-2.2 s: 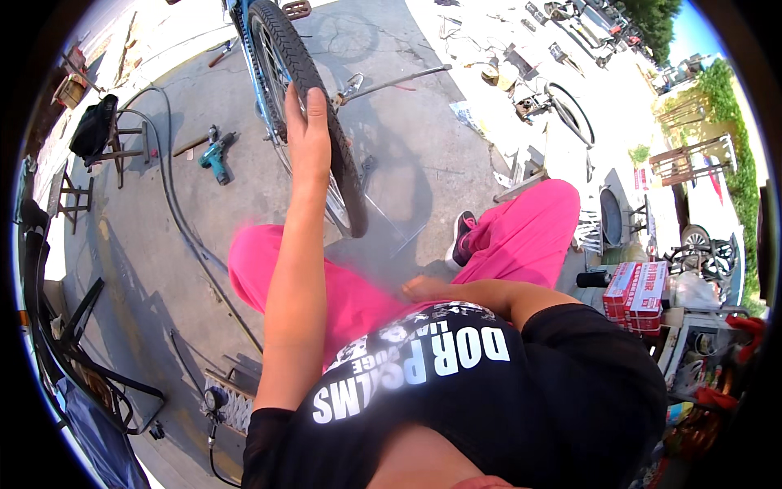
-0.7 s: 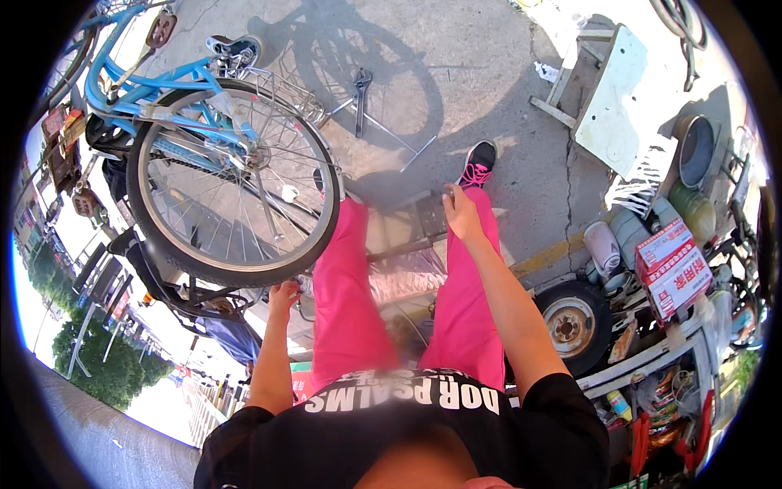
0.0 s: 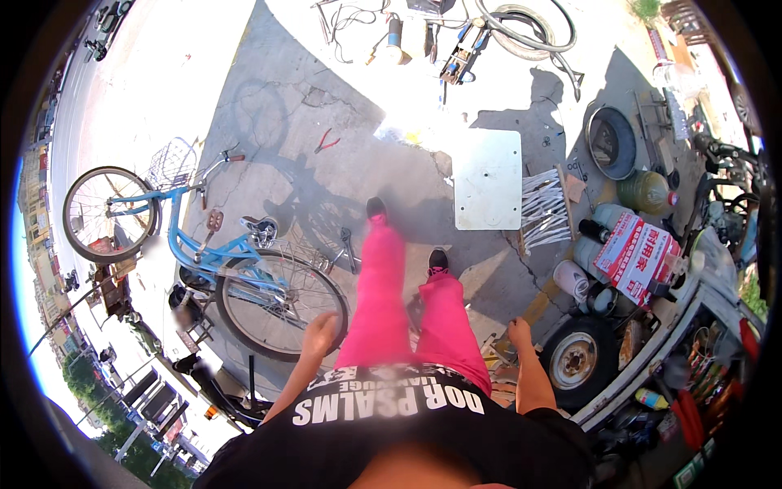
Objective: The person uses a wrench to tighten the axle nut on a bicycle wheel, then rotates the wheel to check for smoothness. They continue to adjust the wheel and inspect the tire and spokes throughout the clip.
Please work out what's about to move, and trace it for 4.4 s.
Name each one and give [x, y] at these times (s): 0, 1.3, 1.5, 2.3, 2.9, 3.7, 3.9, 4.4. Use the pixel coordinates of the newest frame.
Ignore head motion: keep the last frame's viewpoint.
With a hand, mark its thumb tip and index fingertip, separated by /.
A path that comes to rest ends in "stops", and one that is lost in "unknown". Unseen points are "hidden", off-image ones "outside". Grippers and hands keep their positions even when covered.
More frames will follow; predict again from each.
ratchet wrench with black handle: [431, 40] [431, 40] [432, 45] [434, 26] [424, 87] [452, 166] [478, 301] [472, 405]
long silver socket: hidden hidden hidden hidden [380, 70] [413, 248] [425, 321] [452, 387]
left hand: [334, 322]/[338, 318] [385, 135]/[391, 143] [392, 127]/[400, 133] [398, 131]/[405, 135] [358, 57]/[371, 70] [431, 141]/[421, 145] [467, 235]/[456, 230] [484, 365]/[484, 359]
right hand: [511, 322]/[511, 322] [433, 62]/[436, 63] [433, 60]/[439, 58] [431, 36]/[435, 41] [409, 119]/[411, 123] [437, 249]/[415, 227] [468, 367]/[452, 316] [450, 425]/[446, 408]

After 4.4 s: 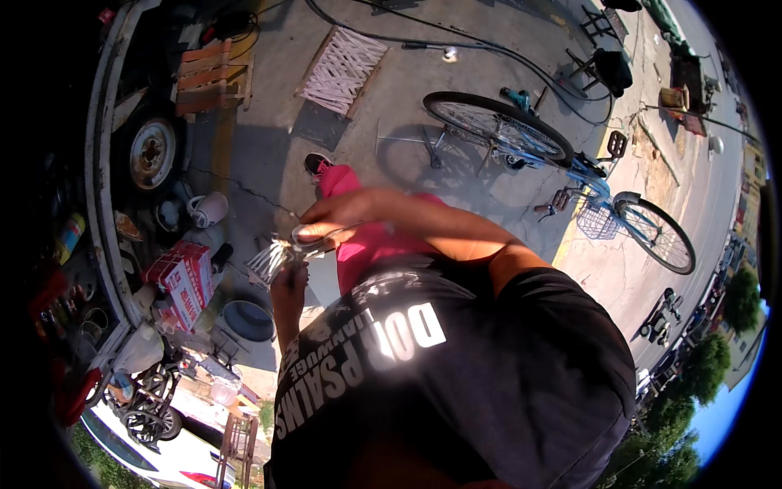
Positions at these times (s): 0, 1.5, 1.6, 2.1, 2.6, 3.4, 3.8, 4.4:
ratchet wrench with black handle: [291, 259] [120, 96] [107, 107] [76, 107] [97, 113] [108, 101] [108, 103] [106, 113]
long silver socket: [318, 248] [128, 125] [118, 130] [86, 149] hidden hidden hidden hidden
left hand: [301, 272]/[302, 270] [139, 132]/[139, 136] [129, 139]/[130, 140] [88, 157]/[95, 156] [104, 68]/[107, 67] [95, 120]/[89, 116] [92, 132]/[90, 125] [90, 137]/[86, 140]
right hand: [299, 238]/[317, 249] [118, 93]/[125, 108] [106, 103]/[114, 116] [80, 86]/[86, 98] [96, 106]/[102, 109] [106, 95]/[113, 97] [107, 99]/[114, 100] [104, 107]/[111, 108]

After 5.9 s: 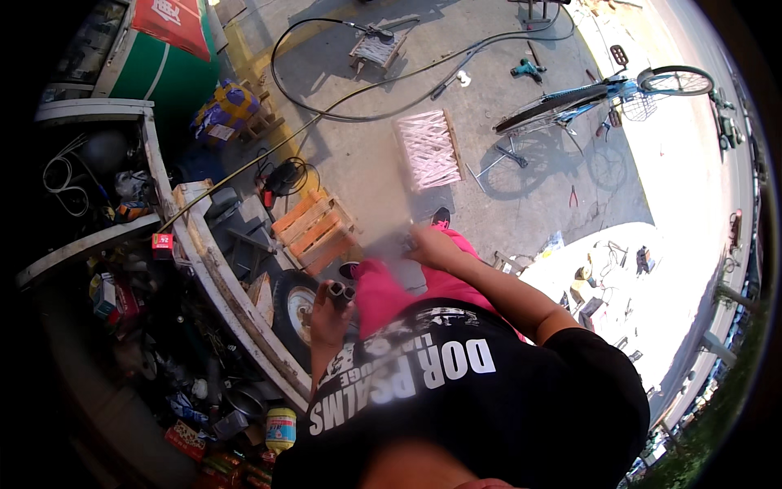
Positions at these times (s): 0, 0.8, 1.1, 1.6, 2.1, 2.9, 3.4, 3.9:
ratchet wrench with black handle: [411, 244] [571, 251] [583, 235] [578, 203] [543, 169] [546, 158] [542, 153] [546, 148]
dark deep socket: [347, 296] [522, 232] [562, 215] [575, 178] [548, 157] [556, 140] [559, 129] [561, 126]
dark deep socket: [335, 292] [512, 236] [554, 221] hidden hidden hidden [540, 67] [543, 68]
left hand: [325, 298]/[329, 281] [540, 186]/[537, 188] [561, 210]/[558, 211] [540, 135]/[541, 146] [517, 79]/[516, 87] [544, 70]/[544, 74] [547, 59]/[543, 65] [551, 61]/[548, 69]
right hand: [408, 255]/[412, 238] [566, 239]/[562, 241] [581, 220]/[575, 221] [579, 187]/[577, 186] [550, 163]/[550, 163] [556, 147]/[556, 148] [562, 135]/[560, 135] [564, 132]/[563, 132]

